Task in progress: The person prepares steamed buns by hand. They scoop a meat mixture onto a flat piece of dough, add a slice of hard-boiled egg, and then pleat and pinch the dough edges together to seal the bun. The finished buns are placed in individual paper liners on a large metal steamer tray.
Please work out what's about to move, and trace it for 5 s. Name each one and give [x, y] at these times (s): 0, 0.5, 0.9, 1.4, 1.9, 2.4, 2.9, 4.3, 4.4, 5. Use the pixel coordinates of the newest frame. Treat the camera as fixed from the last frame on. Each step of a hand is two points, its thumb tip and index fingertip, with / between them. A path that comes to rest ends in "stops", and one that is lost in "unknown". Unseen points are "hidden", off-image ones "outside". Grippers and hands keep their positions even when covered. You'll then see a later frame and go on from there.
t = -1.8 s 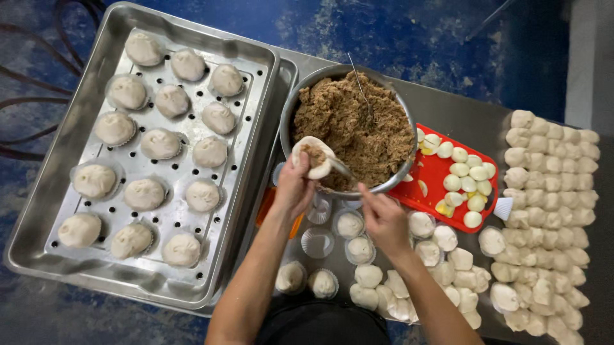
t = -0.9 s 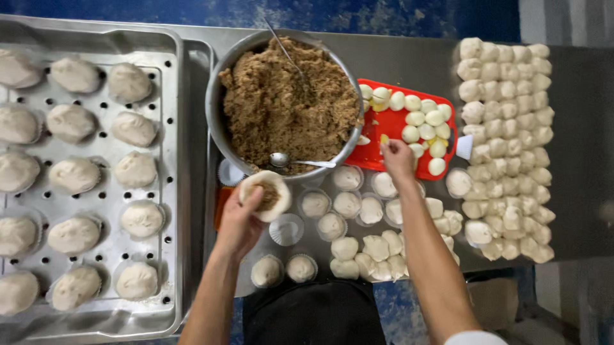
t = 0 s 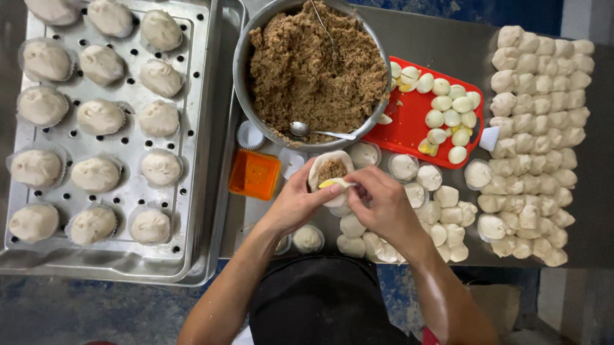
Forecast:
white dough wrapper / bun: [331, 176] [322, 178] [340, 183] [347, 199] [359, 220] [353, 213] [343, 213] [336, 223] [335, 224] [329, 230]
hard-boiled egg slice: [332, 183] [315, 180] [337, 185] [352, 192] hidden hidden hidden hidden hidden hidden
left hand: [338, 188]/[340, 162] [326, 183]/[323, 157] [349, 193]/[341, 164] [352, 205]/[357, 181] [358, 227]/[376, 210] [352, 217]/[353, 189] [333, 203]/[334, 176] [322, 214]/[341, 203] [321, 213]/[344, 203] [322, 208]/[345, 213]
right hand: [349, 190]/[349, 176] [358, 176]/[361, 161] [361, 190]/[368, 176] [371, 206]/[374, 195] [366, 231]/[372, 215] [365, 230]/[369, 216] [350, 222]/[353, 213] [353, 225]/[357, 213] [349, 229]/[352, 215] [342, 236]/[346, 228]

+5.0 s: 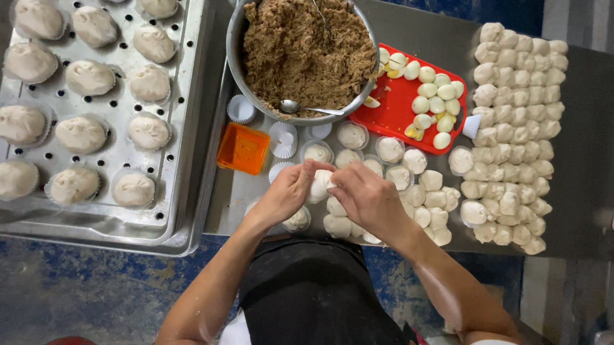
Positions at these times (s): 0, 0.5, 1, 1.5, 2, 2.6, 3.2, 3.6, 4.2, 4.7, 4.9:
white dough wrapper / bun: [320, 184] [322, 171] [293, 181] [308, 193] [364, 196] [383, 203] [449, 165] [492, 210] [466, 242] [471, 243] [471, 243]
white dough wrapper / bun: [442, 237] [442, 237] [442, 237] [442, 237] [442, 237] [442, 237] [442, 237] [442, 237] [442, 237] [409, 223] [384, 203]
stack of white paper liners: [279, 173] [283, 175] [286, 177] [278, 171] [292, 170] [299, 178] [291, 177] stops
white paper liner: hidden hidden hidden [304, 197] [361, 199] [380, 205] [448, 166] [490, 211] [465, 243] [471, 245] [471, 245]
left hand: [314, 161]/[336, 174] [299, 150]/[321, 148] [248, 171]/[256, 157] [286, 174]/[308, 171] [314, 196]/[305, 180] [313, 199]/[306, 187] [314, 196]/[309, 187] [316, 198]/[313, 189] [361, 200]/[359, 191] [392, 165]/[418, 164] [367, 149]/[392, 142]
right hand: [332, 189]/[337, 180] [324, 194]/[334, 148] [293, 187]/[289, 168] [305, 207]/[303, 184] [367, 199]/[364, 187] [383, 205]/[389, 193] [439, 163]/[458, 159] [493, 208]/[507, 208] [442, 237]/[451, 231] [424, 217]/[419, 209] [415, 182]/[454, 157]

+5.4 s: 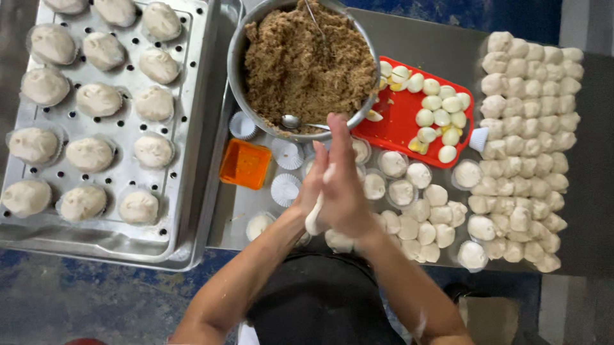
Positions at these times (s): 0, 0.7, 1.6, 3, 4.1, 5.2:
metal spoon: [309, 125] [311, 121] hidden [298, 104] [307, 111] [307, 111]
white dough wrapper / bun: [318, 203] [253, 159] [255, 136] [276, 111] [278, 126] [306, 156]
hard-boiled egg slice: [373, 116] [373, 116] [373, 116] [373, 116] [373, 115] [307, 148]
left hand: [317, 147]/[341, 125] [261, 158]/[266, 161] [252, 133]/[258, 126] [261, 98]/[272, 94] [272, 127]/[278, 111] [303, 154]/[311, 139]
right hand: [324, 173]/[347, 114] [329, 119]/[337, 114] [300, 122]/[298, 123] [310, 130]/[308, 112] [371, 116]/[376, 114] [325, 156]/[327, 142]

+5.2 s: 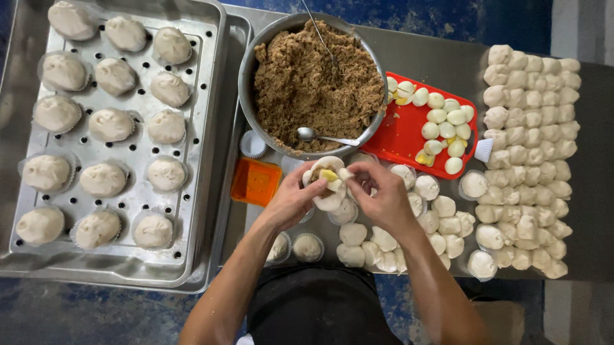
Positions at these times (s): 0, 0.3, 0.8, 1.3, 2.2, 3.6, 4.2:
left hand: [324, 180]/[330, 163] [317, 176]/[326, 162] [327, 181]/[328, 163] [335, 188]/[340, 172] [332, 202]/[326, 147] [331, 196]/[312, 150] [310, 180]/[333, 162]
right hand: [347, 181]/[349, 168] [347, 178]/[346, 163] [341, 193]/[349, 181] [353, 194]/[359, 175] [341, 202]/[341, 184] [338, 184]/[340, 171] [342, 188]/[346, 170]

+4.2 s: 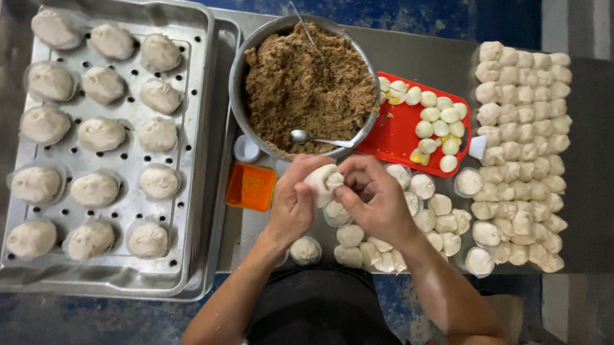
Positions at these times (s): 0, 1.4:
right hand: [339, 190]/[342, 171] [334, 193]/[339, 185]

